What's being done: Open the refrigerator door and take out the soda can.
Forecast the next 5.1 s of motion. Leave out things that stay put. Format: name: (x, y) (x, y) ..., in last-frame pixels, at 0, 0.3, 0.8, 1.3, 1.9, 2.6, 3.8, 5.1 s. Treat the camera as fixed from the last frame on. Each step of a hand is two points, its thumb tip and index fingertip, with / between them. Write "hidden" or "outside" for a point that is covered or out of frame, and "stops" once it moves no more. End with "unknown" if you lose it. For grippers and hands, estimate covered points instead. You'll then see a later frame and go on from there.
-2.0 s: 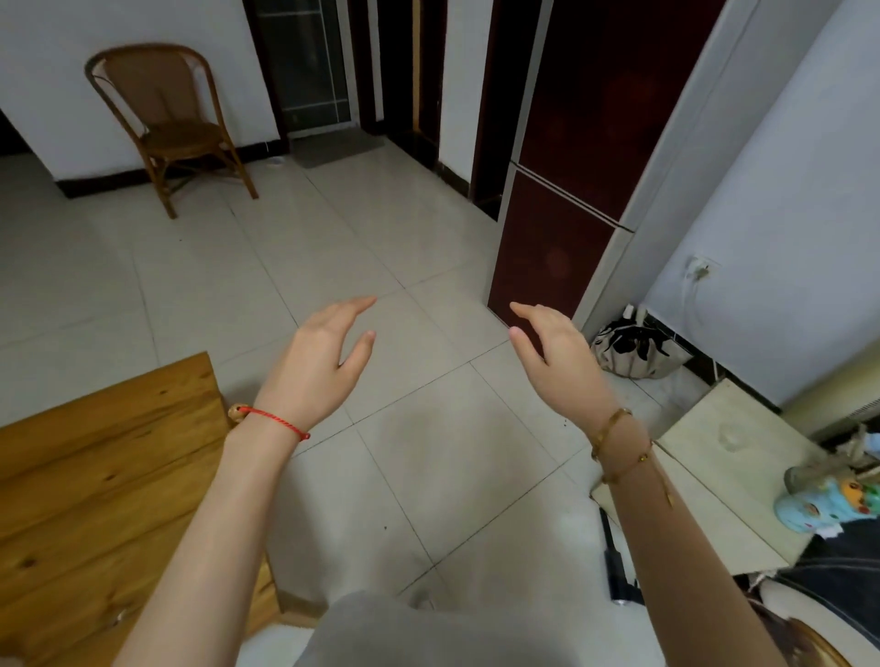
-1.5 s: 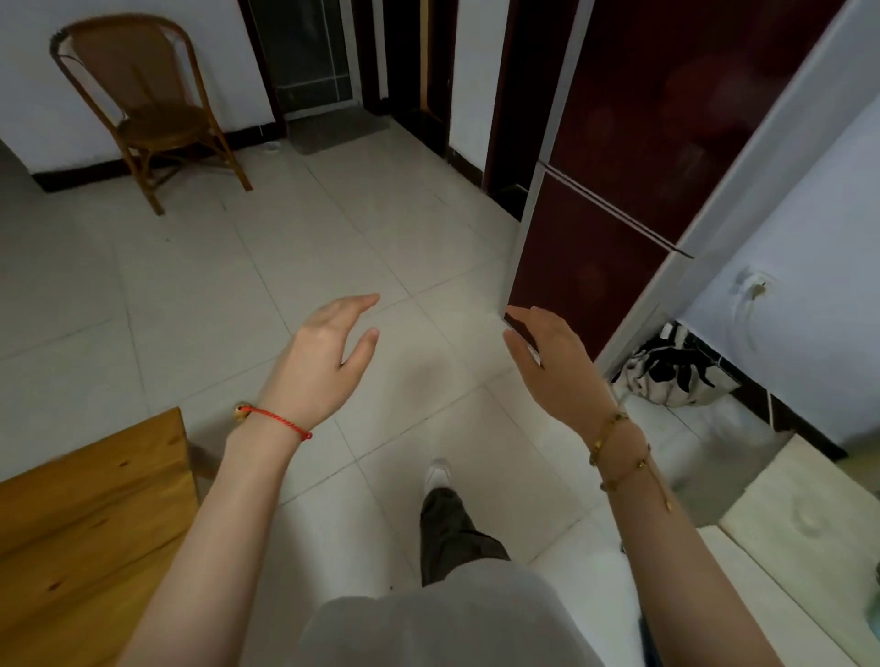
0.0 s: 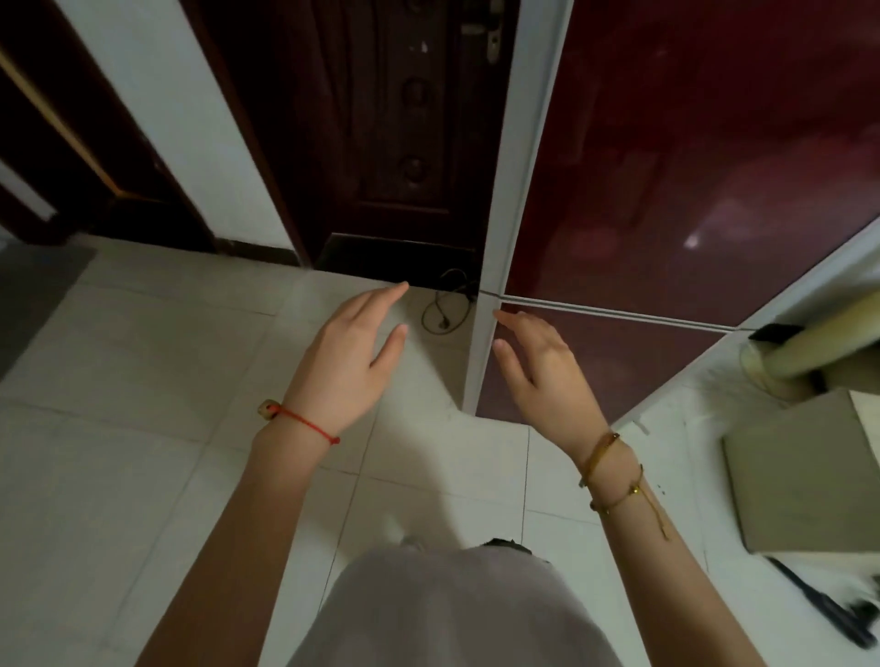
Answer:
dark red upper refrigerator door: (701, 138) (701, 138) (701, 138) (771, 50) (828, 96) outside outside outside
blue Pepsi can: hidden hidden hidden hidden hidden (861, 150) (861, 150) outside
left hand: (403, 324)/(404, 279) (429, 283)/(430, 241) (498, 130)/(484, 101) (514, 112)/(518, 97) (521, 212)/(535, 212) (709, 375)/(758, 366) outside outside
right hand: (499, 344)/(496, 317) (508, 316)/(510, 292) (538, 219)/(556, 185) (539, 190)/(564, 153) (543, 249)/(600, 208) (762, 449)/(869, 445) outside outside

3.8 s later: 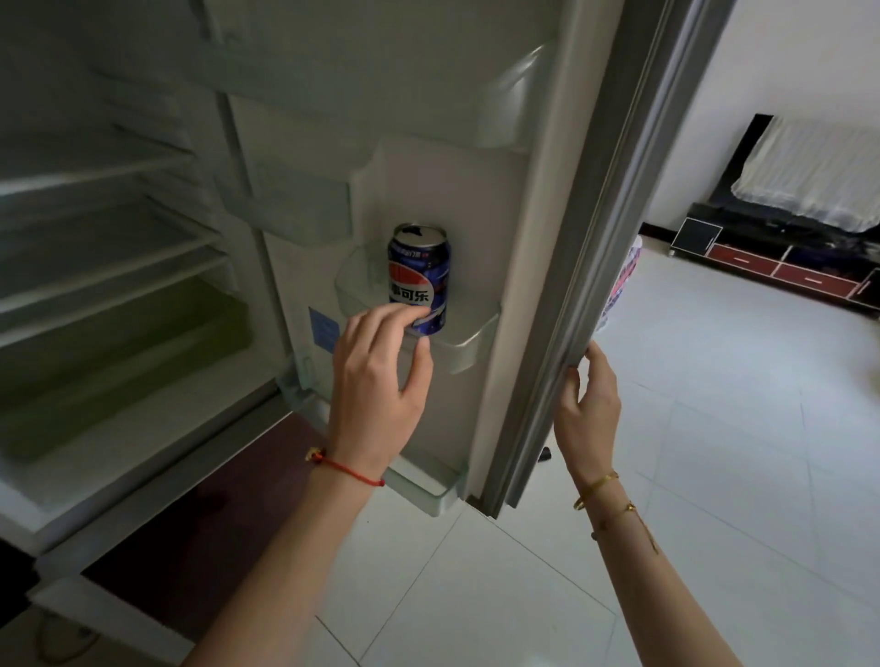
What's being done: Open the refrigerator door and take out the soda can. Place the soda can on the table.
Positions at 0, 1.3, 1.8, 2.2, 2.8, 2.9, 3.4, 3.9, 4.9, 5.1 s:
dark red upper refrigerator door: (413, 206) (429, 179) (436, 194) (354, 285) outside outside outside outside outside outside
blue Pepsi can: (418, 279) (451, 236) (412, 271) (204, 465) outside outside outside outside outside outside
left hand: (420, 338)/(422, 309) (477, 248)/(435, 217) (448, 288)/(389, 232) (253, 495)/(195, 399) outside outside outside outside outside outside
right hand: (572, 371)/(581, 338) (589, 314)/(590, 302) (576, 353)/(591, 327) (483, 476)/(511, 424) (184, 576)/(230, 492) (103, 587)/(158, 491) outside outside outside outside

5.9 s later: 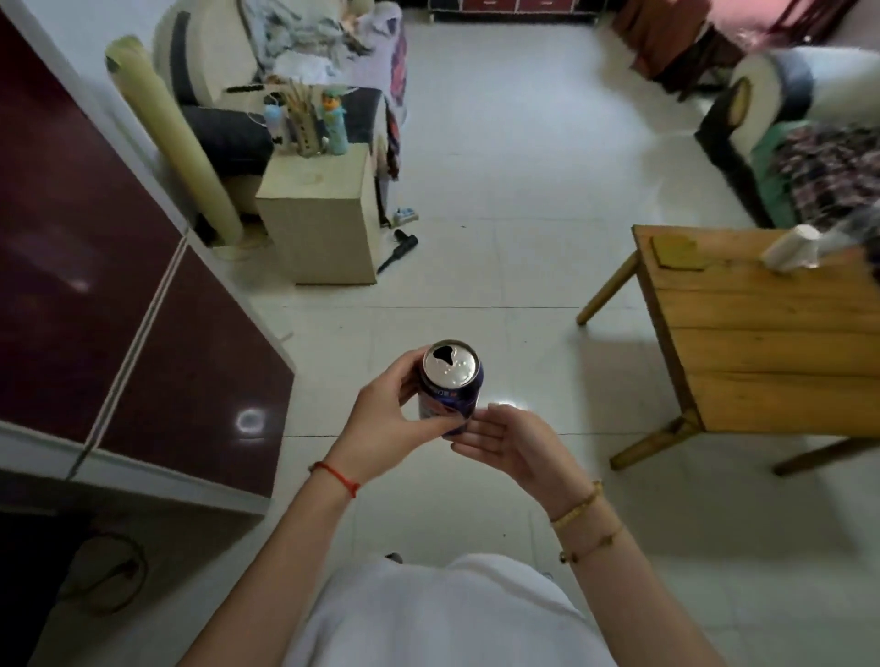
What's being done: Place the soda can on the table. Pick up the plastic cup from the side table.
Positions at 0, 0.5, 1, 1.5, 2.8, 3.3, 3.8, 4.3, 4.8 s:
blue Pepsi can: (450, 386) (823, 439) outside outside outside (875, 332) (865, 343) stops
left hand: (456, 425)/(442, 355) (847, 473)/(842, 410) outside outside outside outside outside/(868, 329) outside outside
right hand: (483, 416)/(457, 422) (831, 483)/(793, 475) outside outside outside outside outside/(874, 335) outside outside

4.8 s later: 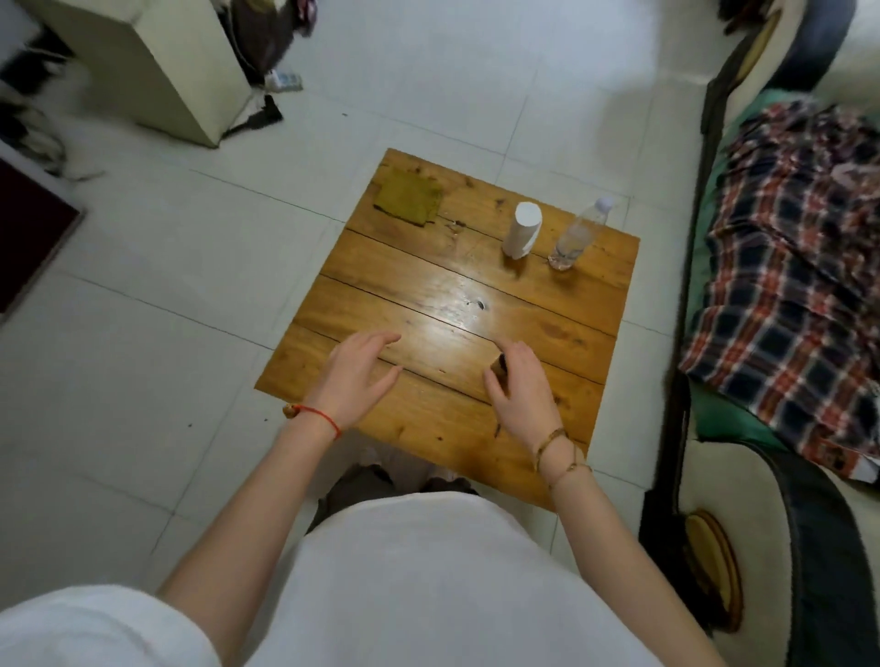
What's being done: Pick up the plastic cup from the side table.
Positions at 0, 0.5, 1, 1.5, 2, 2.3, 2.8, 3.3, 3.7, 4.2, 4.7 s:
left hand: (400, 366)/(399, 333) (134, 386)/(128, 354) outside outside outside outside outside outside outside outside outside
right hand: (486, 367)/(496, 337) (276, 337)/(284, 303) outside/(3, 257) outside outside outside outside outside outside outside outside

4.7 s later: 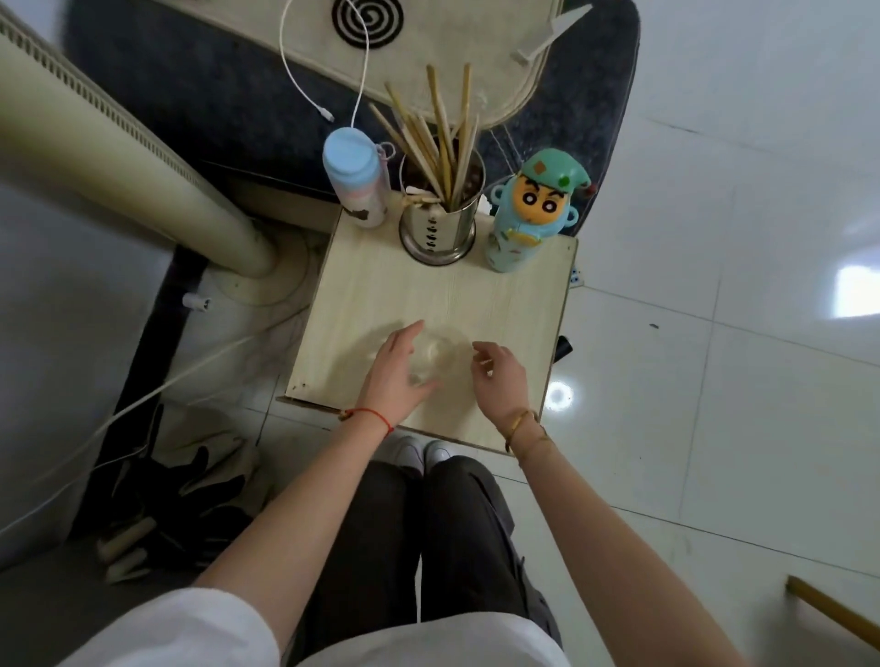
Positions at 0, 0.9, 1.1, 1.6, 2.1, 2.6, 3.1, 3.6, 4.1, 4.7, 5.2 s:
clear plastic cup: (433, 355) (518, 403) (569, 459) outside outside outside outside hidden hidden outside outside
left hand: (441, 382)/(421, 323) (559, 494)/(544, 380) (628, 620)/(627, 467) outside unknown
right hand: (479, 366)/(472, 351) (577, 459)/(551, 444) (638, 544)/(605, 523) outside outside unknown

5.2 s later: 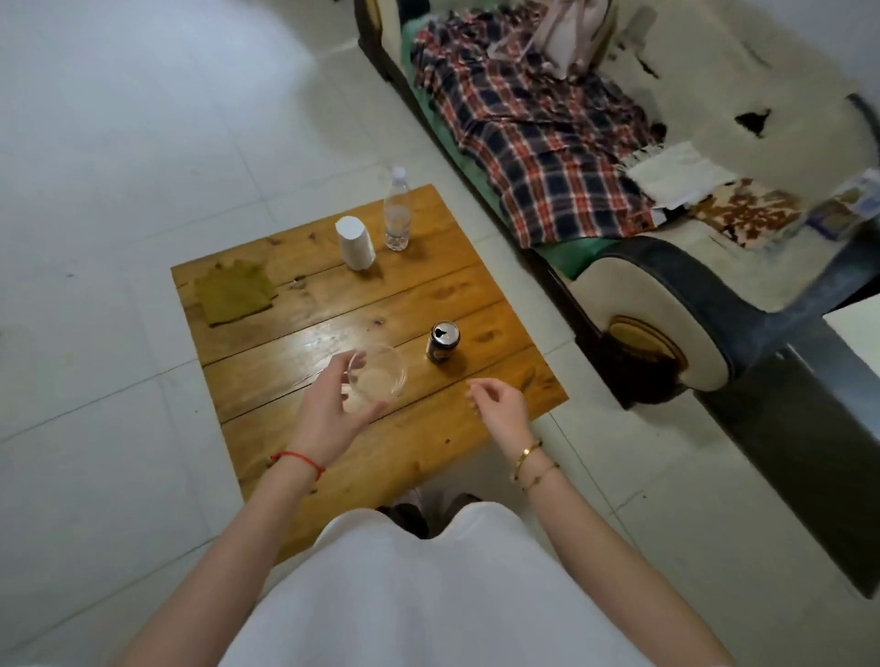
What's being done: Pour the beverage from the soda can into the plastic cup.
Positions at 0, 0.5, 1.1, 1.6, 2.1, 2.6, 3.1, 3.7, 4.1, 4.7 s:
blue Pepsi can: (441, 342) (441, 342) (446, 338) (454, 276) (474, 257) (456, 268) (445, 261) (430, 251) (422, 245) (417, 239)
clear plastic cup: (373, 377) (370, 366) (371, 363) (381, 317) (404, 324) (405, 328) (398, 329) (385, 326) (379, 323) (375, 321)
left hand: (390, 400)/(364, 350) (390, 379)/(356, 351) (389, 374)/(355, 354) (408, 335)/(363, 302) (435, 344)/(386, 305) (438, 349)/(386, 307) (431, 349)/(378, 310) (417, 345)/(367, 309) (411, 341)/(359, 306) (408, 340)/(356, 305)
right hand: (473, 386)/(467, 383) (449, 344)/(471, 317) (434, 351)/(451, 327) (445, 303)/(453, 254) (476, 299)/(460, 224) (467, 311)/(430, 230) (460, 300)/(417, 223) (445, 288)/(403, 213) (441, 280)/(396, 206) (438, 275)/(390, 200)

